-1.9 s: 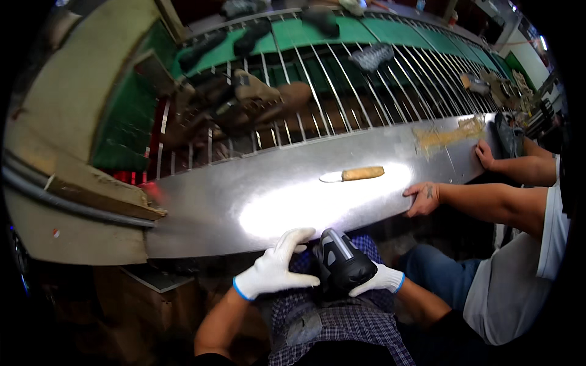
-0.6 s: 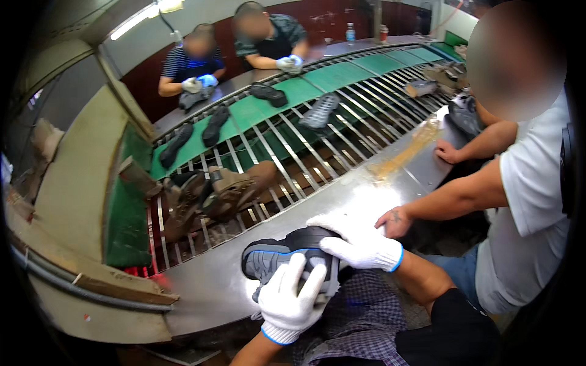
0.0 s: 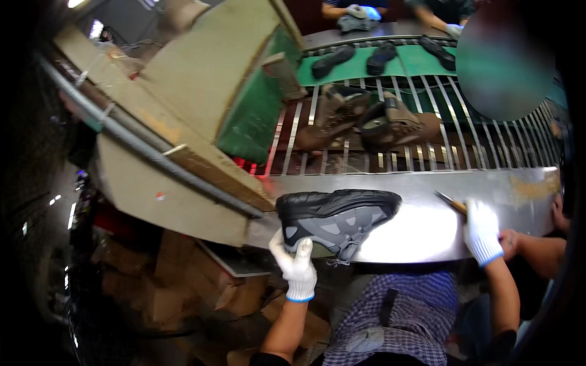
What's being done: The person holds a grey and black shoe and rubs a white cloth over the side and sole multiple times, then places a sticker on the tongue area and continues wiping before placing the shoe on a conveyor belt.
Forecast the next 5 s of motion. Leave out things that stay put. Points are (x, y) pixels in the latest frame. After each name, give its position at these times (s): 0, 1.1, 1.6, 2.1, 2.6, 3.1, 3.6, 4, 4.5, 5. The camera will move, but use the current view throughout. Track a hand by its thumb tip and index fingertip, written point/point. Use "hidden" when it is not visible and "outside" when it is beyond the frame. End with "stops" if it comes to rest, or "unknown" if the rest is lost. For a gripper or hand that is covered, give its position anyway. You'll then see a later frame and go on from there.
grey and black shoe with blue stripe: (335, 221) (393, 197) (392, 200) (383, 197) (378, 198) (381, 198) (390, 197) (389, 191) (392, 198) (391, 202)
wooden-handled knife: (455, 204) (414, 183) (406, 198) (372, 239) (385, 228) (374, 219) (413, 197) (409, 188) (397, 211) (383, 234)
left hand: (307, 240)/(285, 227) (378, 233)/(365, 180) (371, 233)/(364, 183) (367, 229)/(354, 181) (365, 232)/(340, 189) (362, 231)/(344, 192) (372, 226)/(366, 171) (376, 221)/(372, 165) (375, 222)/(376, 172) (373, 228)/(372, 179)
right hand: (470, 220)/(470, 206) (432, 193)/(423, 175) (411, 209)/(396, 190) (390, 257)/(373, 232) (397, 247)/(387, 221) (379, 244)/(371, 218) (418, 214)/(410, 190) (409, 206)/(407, 185) (400, 224)/(391, 204) (385, 247)/(376, 219)

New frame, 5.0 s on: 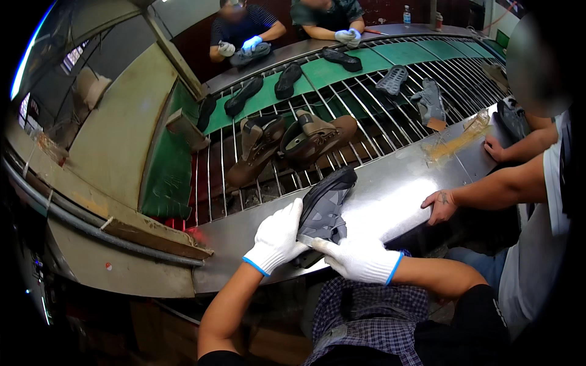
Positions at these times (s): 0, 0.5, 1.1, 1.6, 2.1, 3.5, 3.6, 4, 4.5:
grey and black shoe with blue stripe: (321, 215) (316, 216) (319, 220) (312, 222) (317, 228) stops
wooden-handled knife: (322, 246) (335, 212) (358, 198) (373, 191) (342, 229) (309, 239) (312, 242) (334, 233) (332, 227)
left hand: (313, 243)/(295, 200) (331, 219)/(302, 185) (330, 226)/(311, 182) (305, 243)/(277, 202) (305, 245)/(287, 211) (301, 248)/(293, 214) (302, 244)/(294, 211) (305, 241)/(291, 211) (310, 237)/(296, 209)
right hand: (330, 257)/(310, 235) (345, 229)/(335, 209) (353, 216)/(350, 198) (364, 201)/(363, 192) (349, 242)/(350, 223) (316, 250)/(303, 231) (313, 253)/(303, 231) (342, 245)/(332, 223) (333, 237)/(324, 218)

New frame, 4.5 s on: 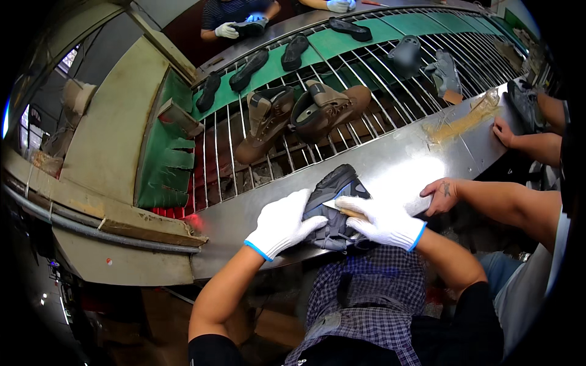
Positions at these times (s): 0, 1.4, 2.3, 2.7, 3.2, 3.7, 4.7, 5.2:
grey and black shoe with blue stripe: (330, 209) (323, 208) (323, 204) (320, 209) (316, 213) (315, 214) (313, 218) (317, 219)
wooden-handled knife: (346, 210) (305, 236) (309, 248) (363, 226) (349, 207) (365, 214) (334, 247) (363, 231)
left hand: (323, 221)/(307, 191) (302, 233)/(286, 199) (294, 230)/(282, 195) (325, 219)/(304, 173) (334, 216)/(311, 173) (333, 214)/(310, 175) (300, 236)/(292, 193) (315, 233)/(305, 188)
right hand: (348, 221)/(338, 200) (323, 242)/(316, 220) (316, 246)/(306, 225) (357, 222)/(352, 201) (340, 213)/(333, 195) (353, 223)/(340, 198) (339, 253)/(327, 235) (353, 240)/(347, 218)

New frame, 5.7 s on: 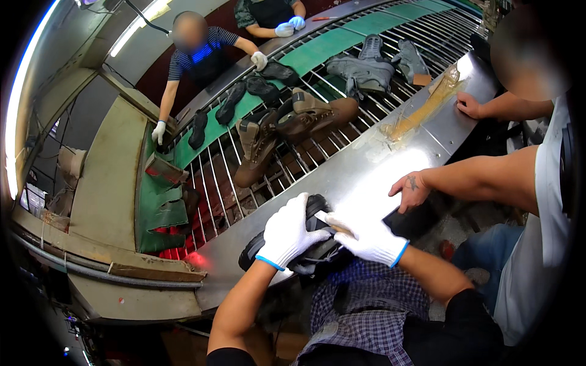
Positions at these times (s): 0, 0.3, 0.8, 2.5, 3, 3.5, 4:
grey and black shoe with blue stripe: (298, 240) (296, 241) (291, 248) (289, 243) (251, 231) (280, 179) (339, 71)
wooden-handled knife: (337, 225) (331, 218) (318, 232) (384, 191) stops
left hand: (326, 234)/(305, 195) (327, 233)/(304, 195) (321, 252)/(309, 206) (296, 271)/(270, 250) (254, 238)/(227, 220) (267, 213)/(249, 188) (323, 72)/(313, 59)
right hand: (337, 235)/(327, 216) (339, 235)/(327, 216) (316, 245)/(312, 237) (297, 209)/(279, 205) (233, 202)/(236, 197) (268, 224)/(294, 183) (353, 100)/(355, 95)

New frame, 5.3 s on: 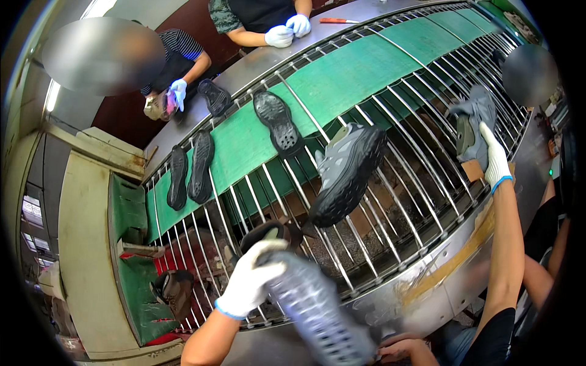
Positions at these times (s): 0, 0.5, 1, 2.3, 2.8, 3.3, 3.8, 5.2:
black sole with grid pattern: (316, 309) outside outside outside outside outside outside outside
grey laced shoe upper: (475, 126) (403, 336) outside outside outside outside outside outside
left hand: (285, 270)/(284, 244) outside/(244, 359) outside outside outside outside outside outside
right hand: (482, 124)/(471, 124) (443, 307)/(364, 288) outside outside outside outside outside outside

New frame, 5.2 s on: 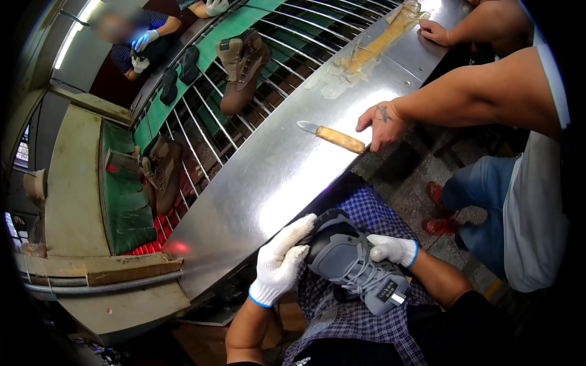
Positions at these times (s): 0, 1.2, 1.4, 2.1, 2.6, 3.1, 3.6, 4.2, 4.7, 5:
black sole with grid pattern: (329, 231) (329, 243) (330, 241) (314, 236) (329, 247) (316, 265) (325, 270) (325, 258) (327, 250) (324, 255)
grey laced shoe upper: (355, 270) (361, 262) (364, 260) (339, 263) (357, 261) (342, 280) stops
left hand: (304, 247)/(308, 221) (328, 262)/(326, 217) (339, 274)/(332, 211) (302, 256)/(293, 212) (344, 274)/(307, 241) (324, 226)/(308, 209) (330, 221)/(328, 206) (331, 247)/(324, 215) (333, 242)/(341, 203) (330, 256)/(329, 214)
right hand: (370, 255)/(347, 259) (382, 249)/(348, 245) (385, 246)/(349, 240) (359, 257)/(356, 250) (345, 238)/(325, 189) (351, 251)/(328, 204) (358, 243)/(336, 197) (363, 256)/(338, 208) (368, 253)/(343, 205) (366, 249)/(347, 203)

